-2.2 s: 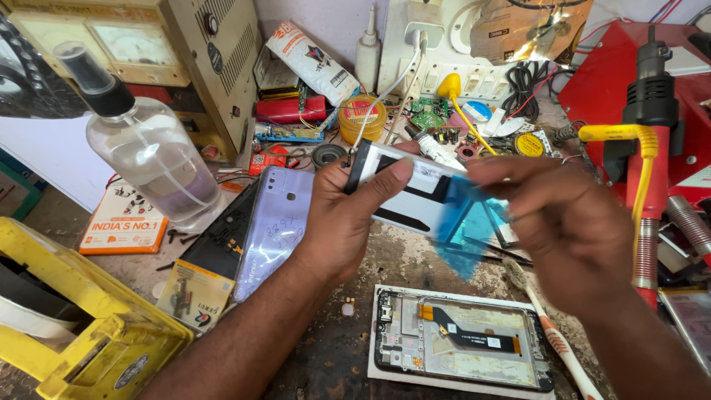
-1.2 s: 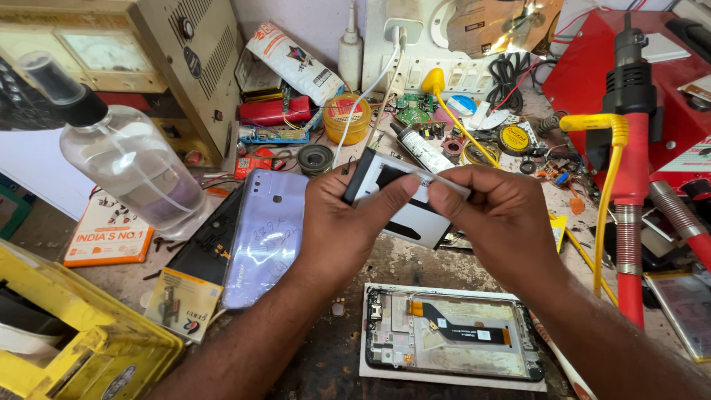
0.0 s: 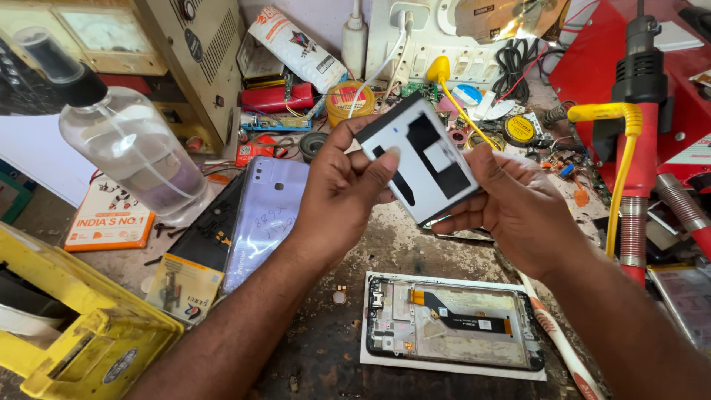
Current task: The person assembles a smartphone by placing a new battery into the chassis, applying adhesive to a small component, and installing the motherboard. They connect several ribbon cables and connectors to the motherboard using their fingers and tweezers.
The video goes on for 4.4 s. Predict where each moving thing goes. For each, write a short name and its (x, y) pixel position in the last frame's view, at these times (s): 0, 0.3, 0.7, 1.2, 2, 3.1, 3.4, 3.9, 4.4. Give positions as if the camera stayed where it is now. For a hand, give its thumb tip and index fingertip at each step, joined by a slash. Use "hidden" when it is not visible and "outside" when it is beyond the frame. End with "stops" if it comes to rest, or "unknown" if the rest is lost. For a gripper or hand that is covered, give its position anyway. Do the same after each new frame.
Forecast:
white and silver phone battery with blue sticker: (418, 159) (440, 174) (434, 169) (480, 219) (473, 335) (476, 346) (477, 345) (472, 335) (468, 300)
left hand: (395, 155)/(388, 121) (409, 166)/(407, 115) (396, 148)/(386, 92) (410, 200)/(405, 131) outside/(424, 241) outside/(445, 319) outside/(422, 321) outside/(421, 248) (409, 375)/(417, 241)
right hand: (480, 152)/(441, 168) (498, 163)/(430, 161) (499, 147)/(420, 158) (530, 274)/(536, 223) (487, 388)/(516, 334) outside/(500, 313) (514, 398)/(522, 303) outside/(475, 362) (583, 375)/(594, 355)

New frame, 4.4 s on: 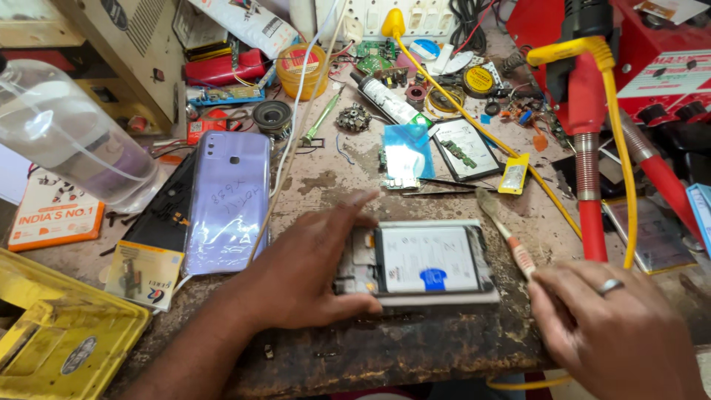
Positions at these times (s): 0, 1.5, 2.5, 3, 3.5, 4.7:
blue protective film: (408, 151) (399, 141) (341, 108) stops
green phone motherboard: (400, 174) (400, 174) (400, 157) (450, 68) (413, 101) (389, 94)
left hand: (374, 310)/(371, 185) (375, 296)/(361, 170) (335, 194)/(333, 155) (405, 127)/(399, 88) (392, 132)/(392, 103) (391, 124)/(383, 103)
right hand: (534, 292)/(543, 274) (399, 145)/(414, 114) (405, 162)/(391, 132) (476, 73)/(481, 49) (443, 101)/(442, 81) (446, 188)/(433, 152)

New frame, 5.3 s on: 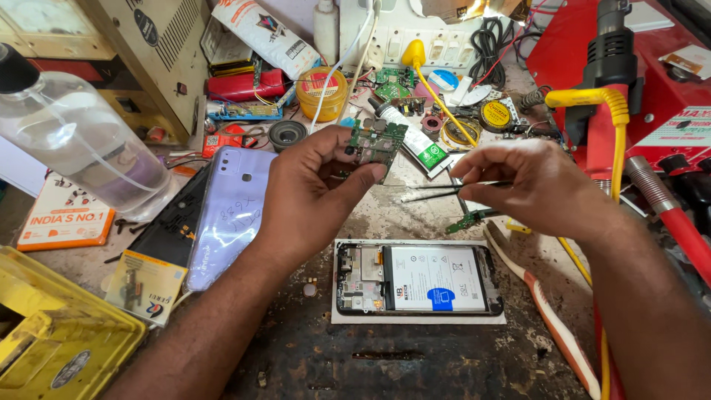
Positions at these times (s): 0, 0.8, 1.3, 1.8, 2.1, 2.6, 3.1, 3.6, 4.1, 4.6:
green phone motherboard: (375, 143) (365, 156) (373, 248) (367, 301) (366, 305) (363, 299) (366, 301) (367, 299) (364, 298) (353, 301)
small green charging board with thin wire: (469, 221) (469, 221) (517, 245) (522, 262) (512, 248) (501, 244) (497, 244) (501, 240) (494, 248) hidden
left hand: (380, 172)/(376, 152) (358, 172)/(356, 158) (349, 247)/(366, 231) (332, 304)/(359, 286) (369, 346)/(363, 289) (365, 331)/(367, 279) (370, 346)/(369, 258) (368, 331)/(366, 263) (364, 345)/(367, 265) (348, 349)/(360, 246)
right hand: (465, 195)/(458, 180) (455, 212)/(457, 202) (494, 245)/(501, 235) (482, 256)/(487, 244) (488, 245)/(489, 236) (489, 241)/(487, 227) (481, 247)/(483, 233) (496, 236)/(498, 224) (480, 247)/(484, 229) (451, 331)/(439, 254)

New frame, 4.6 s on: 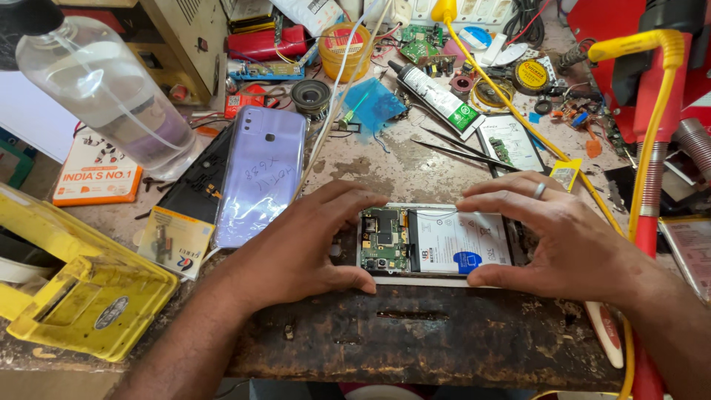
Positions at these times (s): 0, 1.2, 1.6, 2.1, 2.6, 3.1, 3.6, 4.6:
left hand: (376, 293)/(389, 196) (358, 229)/(371, 189) (361, 232)/(358, 220) (351, 231)/(358, 219) (353, 243)/(359, 232) (348, 251)/(361, 238) (336, 228)/(347, 198) (364, 272)/(346, 167)
right hand: (475, 283)/(467, 208) (383, 293)/(378, 194) (388, 282)/(384, 224) (389, 281)/(385, 222) (391, 281)/(389, 223) (391, 279)/(386, 221) (389, 282)/(373, 223) (391, 288)/(370, 226)

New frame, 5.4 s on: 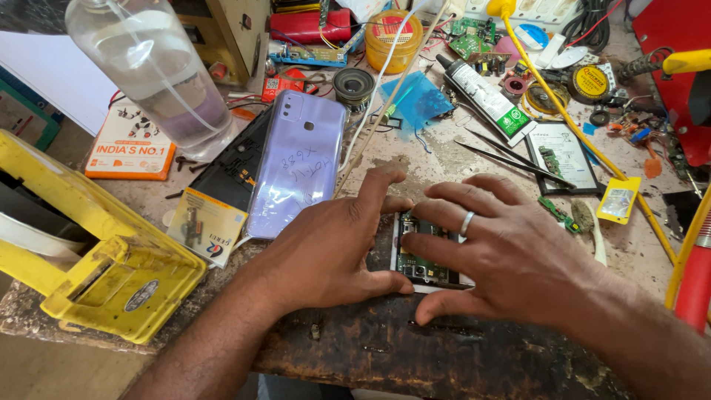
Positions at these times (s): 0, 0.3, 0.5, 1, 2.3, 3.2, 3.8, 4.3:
left hand: (402, 289)/(393, 172) (405, 295)/(399, 170) (408, 294)/(402, 168) (408, 300)/(401, 167) (396, 305)/(397, 243) (445, 326)/(423, 243) (438, 324)/(433, 263) (437, 293)/(433, 263)
right hand: (416, 317)/(412, 243) (425, 328)/(410, 241) (427, 321)/(416, 238) (420, 350)/(414, 252) (425, 350)/(407, 245) (477, 237)/(440, 222) (475, 238)/(458, 221) (478, 242)/(455, 220)

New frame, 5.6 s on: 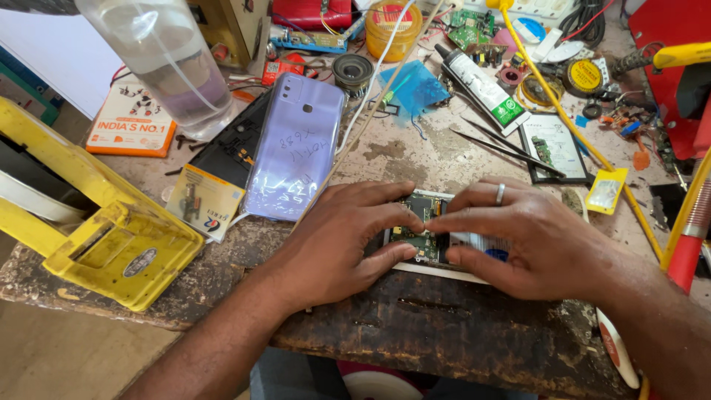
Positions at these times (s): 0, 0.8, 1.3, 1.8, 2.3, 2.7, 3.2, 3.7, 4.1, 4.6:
left hand: (411, 257)/(417, 227) (409, 255)/(407, 206) (416, 266)/(411, 198) (432, 277)/(422, 195) (417, 278)/(412, 196) (421, 275)/(415, 192) (425, 222)/(415, 193) (415, 271)/(414, 183) (415, 272)/(413, 190) (413, 268)/(406, 189)
right hand: (454, 256)/(435, 229) (453, 218)/(432, 205) (449, 217)/(441, 204) (448, 216)/(449, 202) (447, 213)/(449, 200) (449, 211)/(447, 196) (448, 211)/(446, 195) (446, 213)/(442, 198) (456, 201)/(450, 183) (452, 204)/(448, 179)

